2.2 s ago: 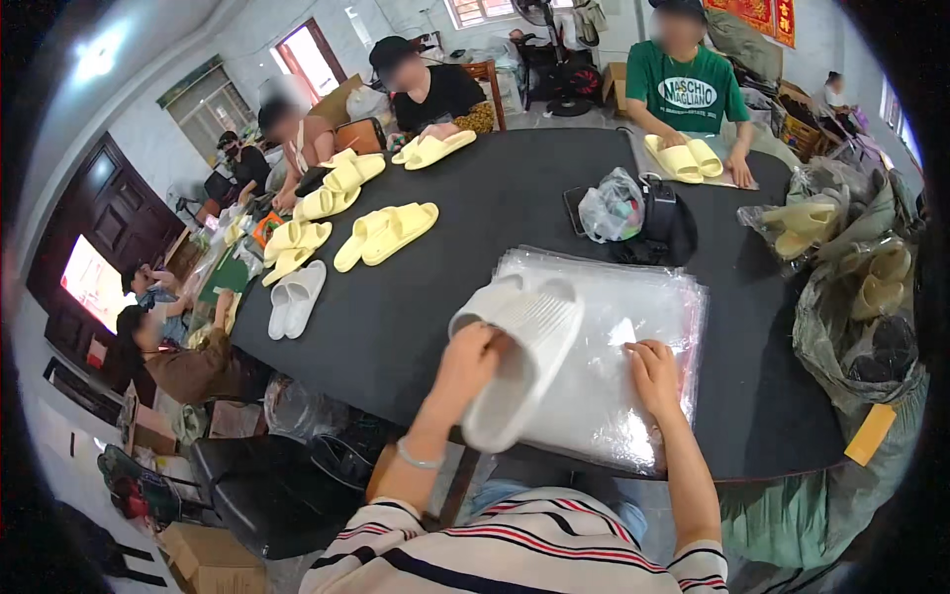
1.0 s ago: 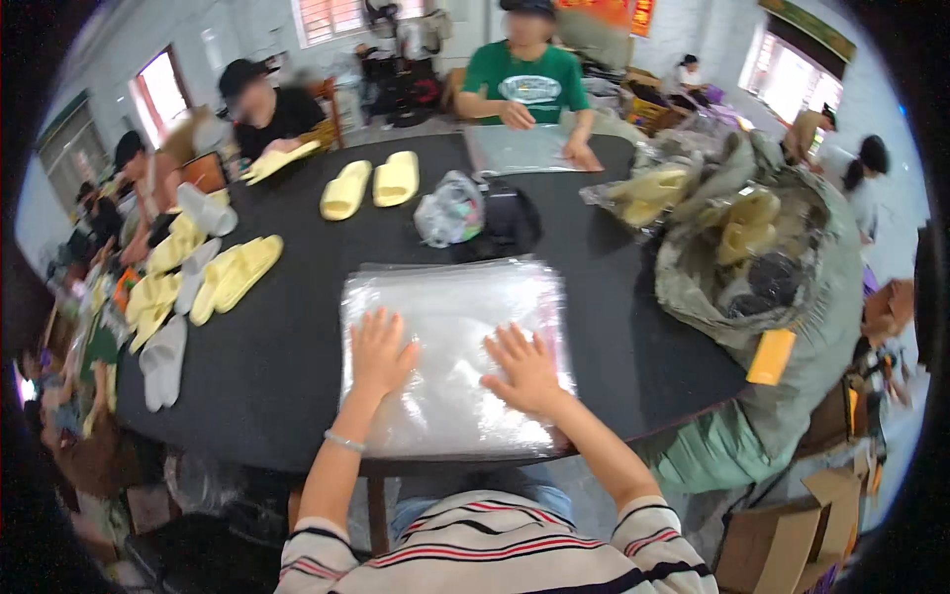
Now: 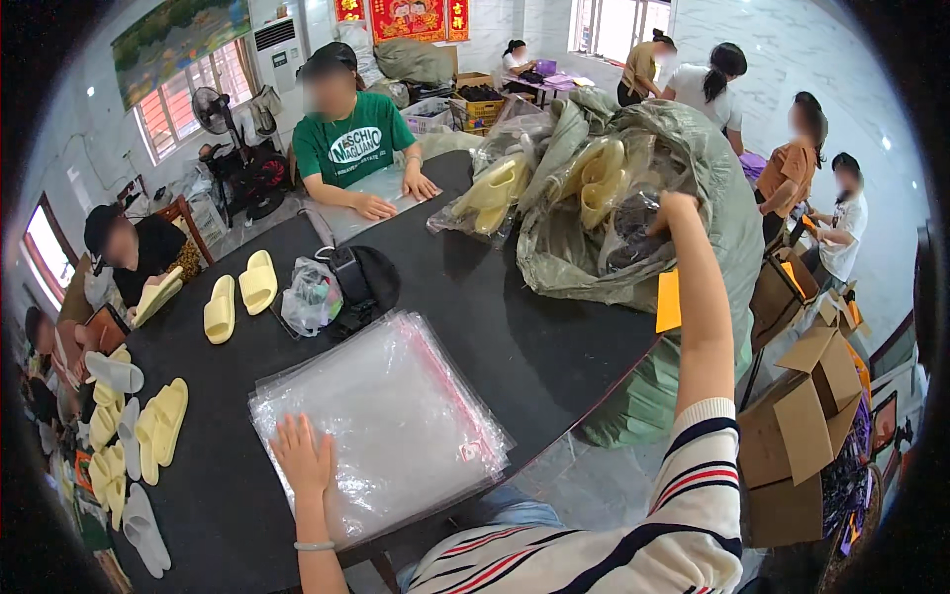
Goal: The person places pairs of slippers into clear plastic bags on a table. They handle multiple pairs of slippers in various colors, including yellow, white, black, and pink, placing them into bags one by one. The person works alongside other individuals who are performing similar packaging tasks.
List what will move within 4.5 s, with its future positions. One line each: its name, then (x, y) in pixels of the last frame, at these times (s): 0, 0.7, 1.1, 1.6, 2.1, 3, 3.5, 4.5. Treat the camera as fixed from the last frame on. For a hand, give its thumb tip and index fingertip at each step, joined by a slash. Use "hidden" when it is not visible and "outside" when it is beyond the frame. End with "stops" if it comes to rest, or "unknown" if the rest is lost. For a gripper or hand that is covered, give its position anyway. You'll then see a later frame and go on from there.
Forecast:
pair of black slippers: (635, 230) (544, 202) (328, 412) (365, 425) (343, 444) (355, 432) (354, 439) (352, 416)
clear plastic bag: (638, 226) (556, 200) (340, 397) (365, 429) (358, 441) (365, 431) stops
left hand: (327, 439)/(299, 416) (331, 437)/(303, 415) (300, 434)/(295, 419) (285, 431)/(277, 418) (277, 432)/(263, 416) (306, 444)/(286, 424) (304, 440)/(291, 419) (324, 448)/(307, 430)
right hand: (651, 233)/(663, 196) (593, 159)/(595, 146) (382, 322)/(376, 290) (445, 375)/(445, 365) (451, 443)/(434, 445) (375, 413)/(352, 413) (375, 446)/(346, 453) (381, 415)/(366, 387)

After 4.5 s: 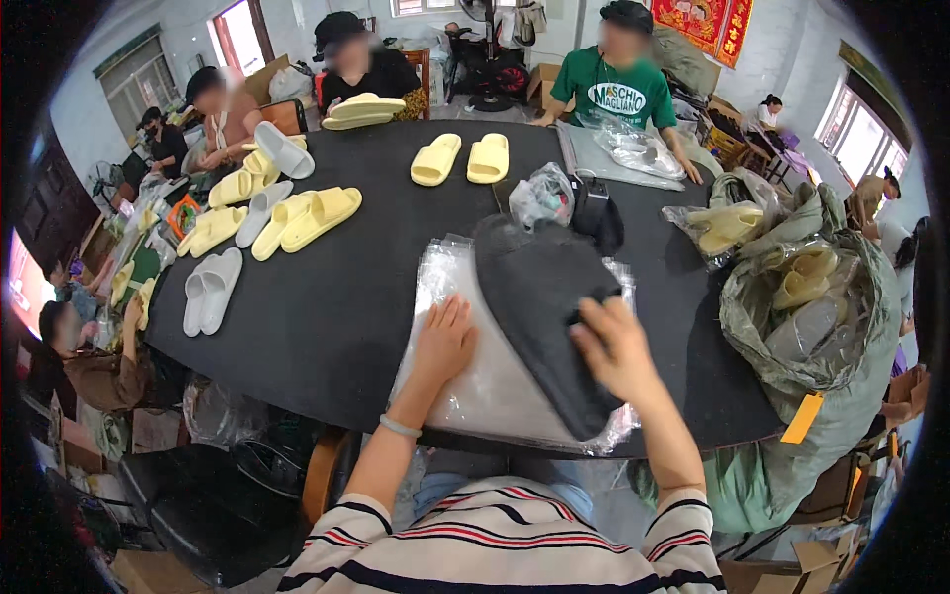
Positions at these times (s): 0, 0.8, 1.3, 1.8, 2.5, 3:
pair of black slippers: (549, 319) (515, 341) (515, 343) (431, 352) (314, 213) (314, 213)
left hand: (469, 330)/(464, 304) (525, 351)/(513, 321) (525, 348)/(514, 338) (425, 252)/(414, 262) (449, 260)/(450, 237) (484, 330)/(472, 294)
right hand: (579, 336)/(584, 304) (583, 356)/(585, 337) (583, 359)/(584, 341) (590, 355)/(586, 342) (582, 363)/(583, 344) (565, 391)/(572, 354)

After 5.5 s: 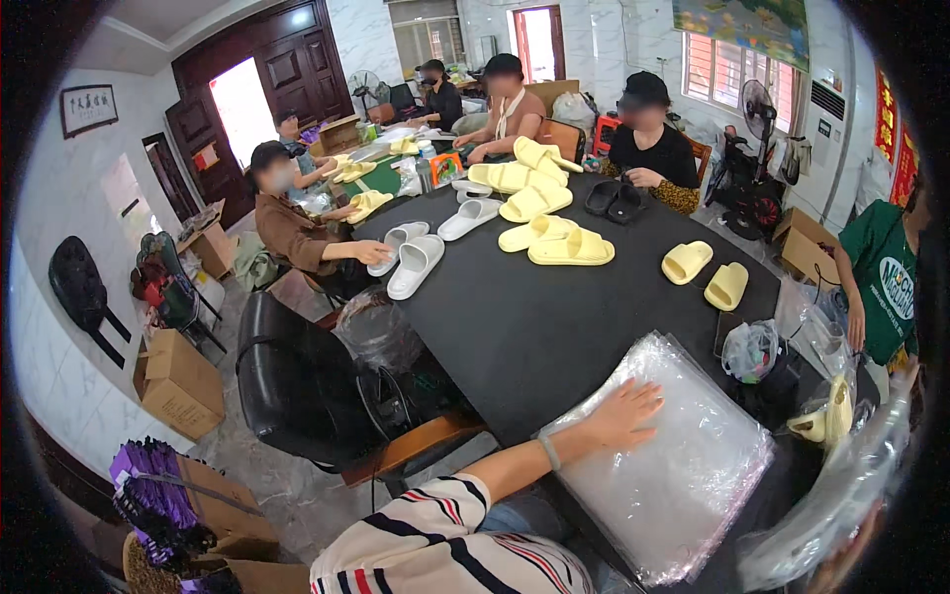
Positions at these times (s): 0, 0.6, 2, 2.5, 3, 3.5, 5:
pair of white slippers: (839, 505) (674, 472) (669, 459) (652, 447) (660, 453) (676, 460) (686, 466)
clear plastic bag: (839, 500) (671, 472) (672, 470) (661, 459) (664, 462) (673, 471) (659, 454)
left hand: (652, 433)/(661, 399) (637, 424)/(658, 401) (608, 404)/(617, 372) (607, 389)/(620, 363) (617, 403)/(624, 381) (625, 387)/(623, 395) (608, 392)/(608, 363)

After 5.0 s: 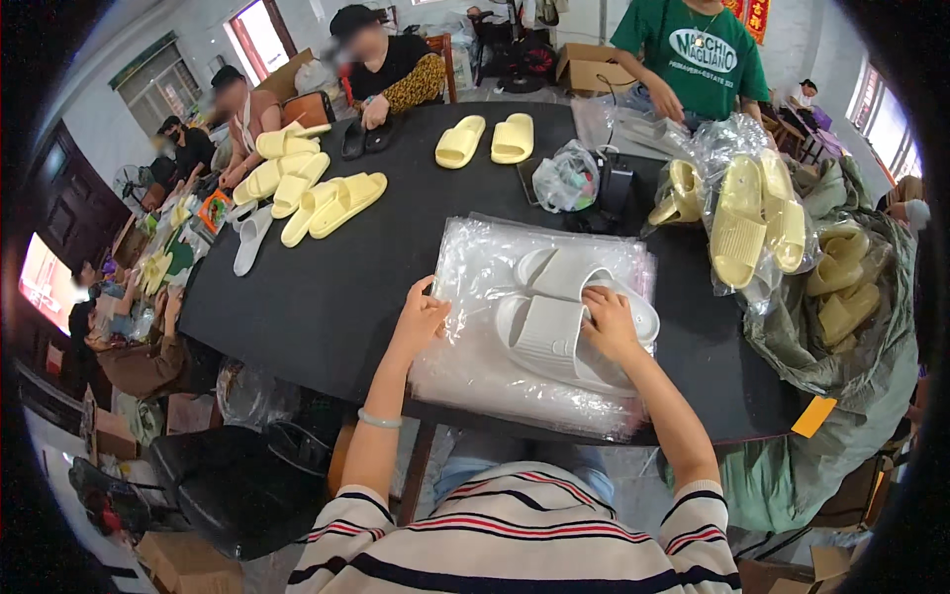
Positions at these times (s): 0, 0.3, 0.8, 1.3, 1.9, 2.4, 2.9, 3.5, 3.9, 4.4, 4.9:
pair of white slippers: (574, 316) (572, 321) (572, 321) (571, 321) (530, 326) (534, 337) (528, 336) (377, 280) (324, 153) (344, 160) (344, 160)
pair of yellow slippers: (757, 217) (757, 217) (757, 217) (757, 217) (757, 217) (757, 217) (757, 217) (757, 217) (757, 217) (757, 217) (749, 267)
clear plastic bag: (753, 208) (753, 208) (753, 208) (753, 208) (753, 208) (753, 208) (753, 208) (753, 208) (753, 208) (753, 208) (759, 250)
left hand: (448, 305)/(432, 279) (437, 368)/(423, 333) (422, 384)/(428, 370) (482, 342)/(477, 312) (490, 357)/(483, 322) (454, 336)/(448, 310) (552, 333)/(551, 322) (355, 202)/(351, 208) (321, 118)/(303, 106) (495, 319)/(491, 287) (499, 321)/(493, 287)
right hand: (581, 321)/(580, 298) (581, 323)/(580, 299) (581, 322)/(579, 299) (579, 323)/(579, 300) (554, 309)/(564, 303) (565, 327)/(570, 326) (579, 334)/(577, 321) (585, 352)/(582, 334) (578, 349)/(576, 331) (568, 371)/(568, 336) (744, 299)/(763, 270)

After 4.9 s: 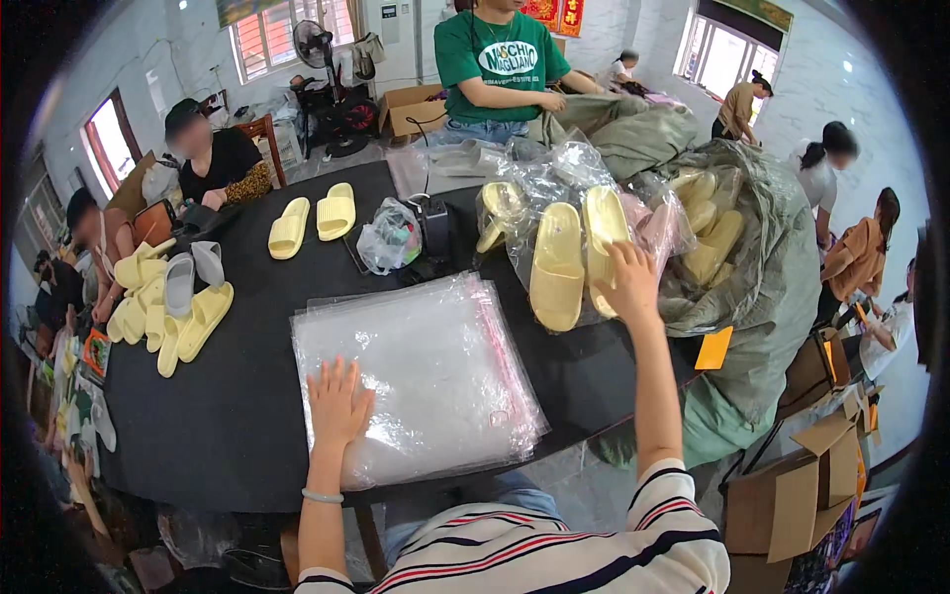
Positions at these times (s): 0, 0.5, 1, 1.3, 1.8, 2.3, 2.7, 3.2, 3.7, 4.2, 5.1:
pair of yellow slippers: (582, 260) (513, 285) (391, 377) (390, 375) (380, 386) (384, 385) (383, 386) (382, 386) (384, 386) (428, 369) (408, 371)
clear plastic bag: (579, 245) (525, 289) (421, 375) (412, 381) (401, 389) (406, 388) (408, 387) (403, 389) (407, 389) (411, 387) (404, 383)
left hand: (369, 393)/(353, 363) (372, 391)/(354, 363) (314, 375)/(317, 363) (307, 359)/(312, 358) (303, 354)/(293, 341) (321, 436)/(309, 423) (333, 453)/(313, 431) (324, 462)/(303, 440) (329, 428)/(312, 400) (355, 414)/(324, 391) (382, 419)/(345, 392)
right hand: (595, 286)/(604, 253) (572, 252)/(568, 254) (496, 329)/(503, 313) (495, 379)/(492, 375) (518, 417)/(499, 417) (416, 397)/(398, 371) (389, 386)/(384, 369) (389, 388)/(386, 374) (385, 387)/(380, 370) (434, 369)/(422, 352) (424, 351)/(440, 346)

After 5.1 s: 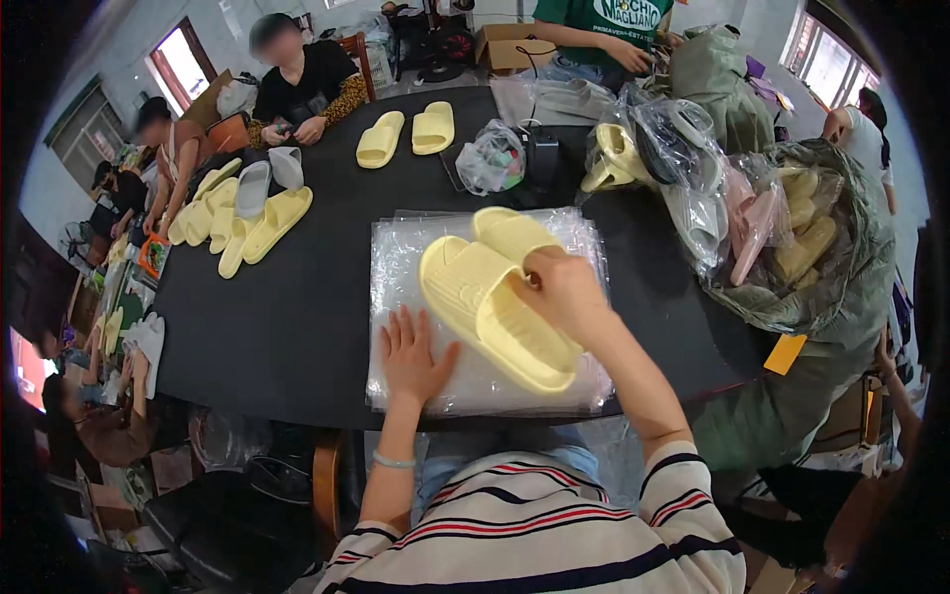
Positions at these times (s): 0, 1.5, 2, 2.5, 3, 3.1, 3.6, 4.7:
pair of yellow slippers: (502, 297) (349, 294) (242, 206) stops
left hand: (453, 345)/(418, 311) (308, 202)/(311, 197) (326, 210)/(313, 186) (393, 303)/(376, 287) (406, 317)/(377, 290) (407, 317)/(377, 288) (455, 326)/(439, 292) (454, 333)/(432, 296)
right hand: (519, 280)/(536, 278) (571, 333)/(568, 322) (573, 334)/(568, 322) (605, 297)/(607, 274) (600, 301)/(607, 272) (603, 299)/(614, 268) (536, 348)/(523, 307) (726, 247)/(750, 231)

